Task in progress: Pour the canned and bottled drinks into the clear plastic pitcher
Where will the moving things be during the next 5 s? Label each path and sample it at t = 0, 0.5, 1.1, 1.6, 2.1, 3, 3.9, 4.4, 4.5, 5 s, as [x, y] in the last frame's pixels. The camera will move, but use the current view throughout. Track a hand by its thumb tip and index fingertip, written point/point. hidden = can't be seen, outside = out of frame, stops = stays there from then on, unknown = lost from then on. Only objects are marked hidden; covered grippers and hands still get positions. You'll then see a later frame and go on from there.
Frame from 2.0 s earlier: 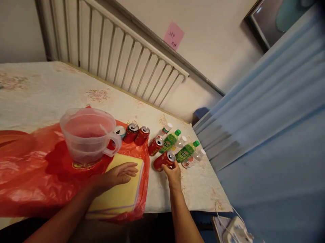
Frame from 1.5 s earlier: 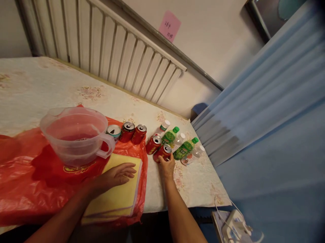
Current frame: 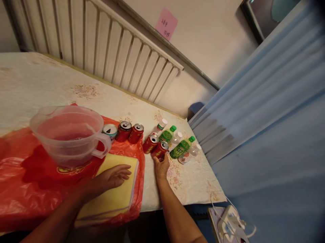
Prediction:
left hand: [122, 179]/[130, 168] [122, 179]/[130, 168] [123, 180]/[131, 169] [122, 180]/[130, 169] [123, 180]/[130, 169] [123, 180]/[130, 170] [123, 179]/[126, 170] [121, 182]/[126, 179] [118, 181]/[122, 180] [115, 182]/[119, 179]
right hand: [155, 155]/[161, 150] [166, 148]/[167, 141] [154, 142]/[146, 137] [153, 142]/[149, 139] [167, 149]/[169, 145] [156, 158]/[159, 156] [156, 158]/[160, 154] stops

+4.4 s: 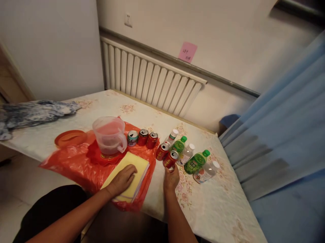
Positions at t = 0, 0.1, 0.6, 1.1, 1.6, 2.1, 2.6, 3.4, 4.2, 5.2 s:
red drink can: [152, 140] [152, 140] [152, 140] [152, 140] [152, 140] [152, 140] [152, 140] [150, 141] [142, 164] [111, 176]
left hand: [132, 175]/[136, 174] [131, 174]/[134, 174] [129, 174]/[132, 173] [129, 174]/[132, 173] [129, 173]/[132, 172] [130, 172]/[132, 172] [129, 173]/[131, 174] [129, 175]/[131, 175] [136, 178]/[134, 160] [109, 189]/[111, 166]
right hand: [168, 167]/[173, 163] [168, 166]/[173, 163] [169, 168]/[173, 164] [170, 168]/[172, 164] [170, 169]/[173, 165] [167, 177]/[165, 177] [159, 151]/[155, 147] [150, 140]/[152, 132] [143, 166]/[143, 151] [127, 146]/[129, 141]

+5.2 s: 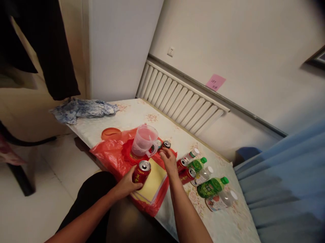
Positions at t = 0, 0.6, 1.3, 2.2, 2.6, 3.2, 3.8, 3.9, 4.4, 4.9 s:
red drink can: [141, 173] [129, 172] [136, 175] [144, 180] [146, 182] [147, 183] stops
clear plastic pitcher: [144, 141] [145, 137] [165, 165] [180, 193] stops
left hand: [142, 184]/[142, 165] [130, 182]/[130, 164] [135, 187]/[135, 169] [141, 194]/[141, 172] [143, 195]/[143, 174] [145, 196]/[145, 175] [145, 197]/[146, 176] stops
right hand: [161, 152]/[161, 148] [157, 137]/[155, 144] [181, 153]/[184, 162] [191, 180]/[189, 176] [190, 178]/[187, 174] [188, 177]/[187, 173] stops

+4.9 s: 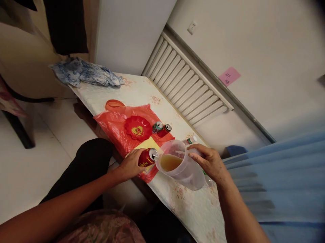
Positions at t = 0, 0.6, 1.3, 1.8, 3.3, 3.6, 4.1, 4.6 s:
red drink can: [147, 157] [147, 157] [147, 157] [147, 158] [147, 159] [146, 159] [144, 157] [139, 159]
clear plastic pitcher: [181, 165] [181, 165] [181, 165] [180, 166] [180, 166] [178, 166] [172, 164] [165, 134]
left hand: [145, 166]/[147, 150] [145, 167]/[147, 151] [146, 166]/[147, 151] [146, 166]/[147, 152] [146, 167]/[146, 152] [145, 167]/[146, 152] [141, 167]/[143, 151] [136, 170]/[138, 152]
right hand: [189, 153]/[187, 152] [188, 153]/[187, 152] [188, 153]/[187, 153] [188, 153]/[187, 153] [188, 154]/[187, 153] [188, 155]/[186, 153] [186, 154]/[185, 153] [186, 132]/[186, 137]

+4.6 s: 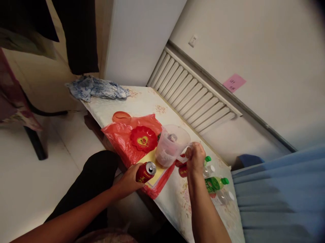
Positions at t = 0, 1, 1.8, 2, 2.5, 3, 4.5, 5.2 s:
red drink can: [146, 172] [148, 166] [175, 192] [189, 192] [200, 183] [196, 180] stops
clear plastic pitcher: [171, 146] [154, 128] stops
left hand: [142, 184]/[144, 165] [146, 178]/[146, 159] [164, 199]/[169, 180] [163, 174]/[164, 169] [157, 160]/[156, 161] stops
right hand: [194, 144]/[194, 149] [167, 155]/[167, 152] [170, 196]/[175, 185] [184, 193]/[189, 187] [195, 183]/[201, 180] [192, 181]/[199, 180] [194, 187]/[196, 185] [182, 181]/[183, 172]

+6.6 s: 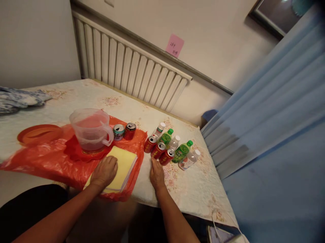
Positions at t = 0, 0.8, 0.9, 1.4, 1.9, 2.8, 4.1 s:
red can with black top: [129, 131] [129, 131] [129, 131] [129, 132] [124, 152] [104, 172] [102, 152]
clear plastic pitcher: [91, 130] [91, 130] [91, 130] [91, 130] [91, 130] [88, 132] [123, 147]
left hand: [116, 163]/[116, 163] [116, 164]/[116, 166] [115, 164]/[116, 166] [114, 165]/[117, 166] [118, 166]/[114, 150] [94, 183]/[113, 163] [96, 162]/[109, 143]
right hand: [154, 167]/[151, 158] [137, 147]/[139, 138] [133, 139]/[137, 129] [127, 132]/[133, 123] [124, 154]/[129, 136] [106, 131]/[103, 138] [143, 125]/[153, 140]

